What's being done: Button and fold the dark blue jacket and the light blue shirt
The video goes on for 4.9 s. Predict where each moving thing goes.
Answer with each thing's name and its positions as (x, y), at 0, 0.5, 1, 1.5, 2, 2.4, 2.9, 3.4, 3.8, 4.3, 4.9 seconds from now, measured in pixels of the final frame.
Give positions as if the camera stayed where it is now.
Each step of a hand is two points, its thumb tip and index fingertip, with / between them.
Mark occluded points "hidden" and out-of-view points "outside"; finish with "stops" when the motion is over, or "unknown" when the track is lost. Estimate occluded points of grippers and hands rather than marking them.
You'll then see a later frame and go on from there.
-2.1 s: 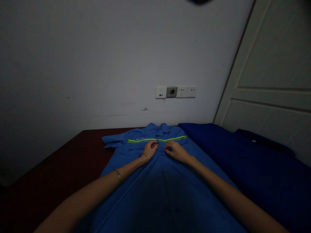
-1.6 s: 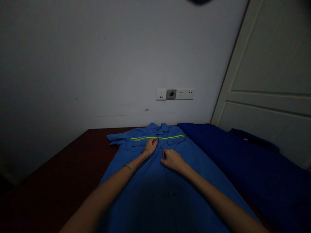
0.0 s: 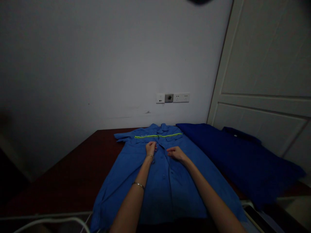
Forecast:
left hand: (155, 143)/(157, 144) (162, 158)/(162, 157) (162, 160)/(162, 158) (161, 156)/(163, 155) (162, 156)/(163, 155) (161, 156)/(163, 155) (161, 156)/(163, 156) (160, 158)/(161, 154) (159, 157)/(159, 154) (162, 156)/(160, 153) (162, 155)/(160, 153)
right hand: (169, 155)/(166, 151) (168, 158)/(166, 153) (169, 158)/(166, 154) (168, 154)/(165, 151) (168, 155)/(166, 151) (168, 156)/(165, 153) (166, 155)/(164, 153) stops

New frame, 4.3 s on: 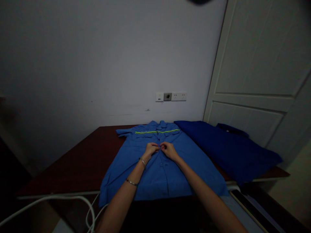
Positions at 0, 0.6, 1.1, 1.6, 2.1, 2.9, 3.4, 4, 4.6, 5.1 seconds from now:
left hand: (160, 148)/(159, 146) (160, 147)/(159, 145) (160, 148)/(158, 145) (160, 148)/(160, 146) (161, 150)/(162, 148) (161, 150)/(162, 148) (161, 149)/(162, 148) (159, 146)/(160, 143) (159, 168)/(162, 166) (159, 164)/(162, 165)
right hand: (163, 149)/(159, 146) (164, 149)/(160, 147) (164, 148)/(161, 147) (162, 148)/(161, 145) (163, 147)/(162, 143) (162, 146)/(163, 144) (163, 147)/(162, 146) (166, 145)/(163, 144) (166, 167)/(165, 166) (165, 163)/(164, 166)

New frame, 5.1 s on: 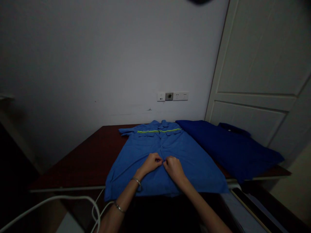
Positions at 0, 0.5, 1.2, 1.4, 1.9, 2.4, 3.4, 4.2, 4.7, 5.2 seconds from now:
left hand: (161, 162)/(164, 163) (160, 151)/(162, 152) (164, 158)/(166, 155) (164, 159)/(164, 155) (164, 159)/(165, 157) (164, 158)/(166, 158) (164, 157)/(165, 157) stops
right hand: (167, 161)/(165, 163) (169, 151)/(167, 153) (168, 152)/(166, 153) (168, 153)/(166, 153) (167, 153)/(165, 154) (168, 154)/(165, 154) (167, 155)/(165, 155) (168, 152)/(166, 152) (167, 154)/(165, 154) (168, 154)/(165, 154)

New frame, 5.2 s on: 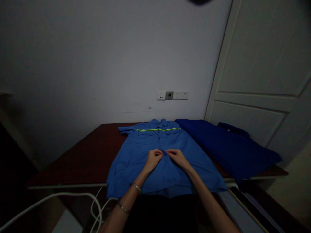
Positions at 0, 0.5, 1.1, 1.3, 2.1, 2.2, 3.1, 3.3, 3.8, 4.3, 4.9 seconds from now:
left hand: (162, 156)/(164, 155) (161, 155)/(162, 153) (161, 156)/(158, 151) (161, 152)/(157, 151) (162, 154)/(158, 152) (162, 154)/(158, 151) stops

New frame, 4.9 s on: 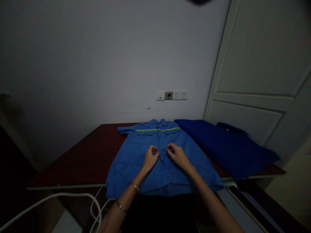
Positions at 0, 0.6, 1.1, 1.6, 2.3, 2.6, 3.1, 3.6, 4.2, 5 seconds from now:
light blue shirt: (162, 153) (159, 151) (160, 147) stops
left hand: (158, 152)/(157, 149) (158, 148)/(155, 142) (158, 146)/(157, 142) (164, 171)/(167, 168) (155, 155)/(156, 157) (149, 152)/(150, 150) (157, 157)/(156, 154) (160, 155)/(164, 154) (161, 153)/(161, 154) (164, 156)/(160, 150)
right hand: (166, 150)/(165, 149) (161, 150)/(161, 144) (163, 146)/(162, 142) (169, 158)/(165, 159) (166, 175)/(164, 166) (167, 169)/(161, 165) (171, 154)/(169, 151) (173, 144)/(170, 141) (169, 147)/(166, 144) (167, 148)/(163, 146)

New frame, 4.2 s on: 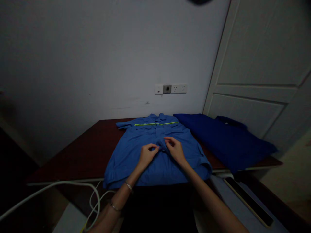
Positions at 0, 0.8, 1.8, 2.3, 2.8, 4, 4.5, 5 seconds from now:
right hand: (167, 142)/(164, 139) (164, 143)/(161, 141) (163, 149)/(160, 149) (163, 148)/(161, 147) (162, 150)/(160, 150) stops

